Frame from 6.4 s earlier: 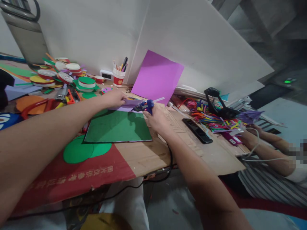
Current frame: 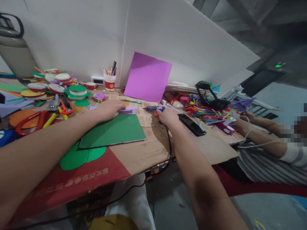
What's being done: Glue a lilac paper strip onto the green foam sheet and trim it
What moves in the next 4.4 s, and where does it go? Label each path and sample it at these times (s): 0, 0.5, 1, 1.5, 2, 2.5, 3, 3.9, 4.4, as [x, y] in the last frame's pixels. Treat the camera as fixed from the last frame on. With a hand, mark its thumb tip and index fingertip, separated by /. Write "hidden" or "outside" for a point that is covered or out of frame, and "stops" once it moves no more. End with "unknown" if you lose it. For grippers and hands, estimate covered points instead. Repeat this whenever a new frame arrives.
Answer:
lilac paper strip: [123, 111] [124, 110] [126, 110] [121, 111] [121, 111] [118, 111] [118, 112] [114, 111] [112, 110]
right hand: [157, 110]/[159, 113] [129, 114]/[130, 108] [125, 114]/[127, 106] [121, 118]/[124, 109] [123, 120]/[125, 112] [119, 119]/[121, 110] [118, 118]/[120, 109] [120, 118]/[124, 109] [118, 117]/[121, 109]

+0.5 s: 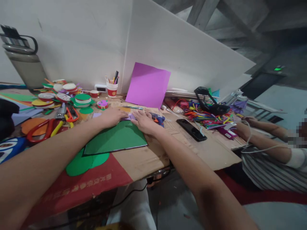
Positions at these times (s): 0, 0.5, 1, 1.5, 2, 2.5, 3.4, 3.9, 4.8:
lilac paper strip: [126, 116] [128, 116] [123, 117] [123, 117] [121, 118] [121, 118] [117, 117] [115, 116] [113, 114]
green foam sheet: [117, 137] [117, 137] [117, 137] [117, 137] [117, 137] [117, 137] [117, 137] [118, 135] [121, 130]
right hand: [131, 120]/[131, 114] [127, 120]/[129, 112] [124, 124]/[126, 115] [125, 126]/[127, 118] [121, 125]/[124, 116] [121, 124]/[123, 115] [122, 124]/[126, 115] [121, 123]/[123, 115] [155, 121]/[162, 118]

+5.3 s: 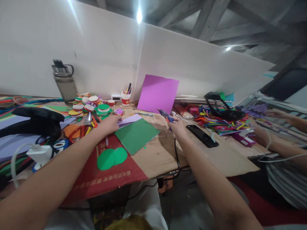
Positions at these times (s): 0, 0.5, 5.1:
blue hot glue gun: [166, 116] [153, 117] [167, 123]
lilac paper strip: [128, 121] [128, 120] [129, 138]
green foam sheet: [136, 134] [136, 135] [145, 130]
left hand: [116, 125]/[122, 121] [119, 125]/[122, 121] [120, 104]/[122, 112]
right hand: [166, 123]/[168, 120] [152, 125]/[154, 123] unknown

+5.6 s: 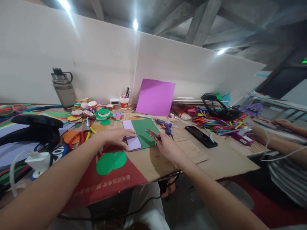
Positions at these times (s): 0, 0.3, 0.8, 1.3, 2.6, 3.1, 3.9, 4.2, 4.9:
green foam sheet: [144, 132] [142, 126] [144, 124] [135, 126] stops
orange utility knife: [154, 135] [156, 127] [154, 131] [153, 135] [162, 146] [161, 143] [158, 132] [157, 135] [158, 136]
left hand: [128, 150]/[137, 135] [138, 144]/[138, 134] [141, 141]/[146, 134] [147, 145]/[145, 138] [140, 142]/[143, 138] [141, 142]/[142, 138] [141, 143]/[139, 136] stops
right hand: [159, 141]/[156, 139] [159, 134]/[156, 131] unknown

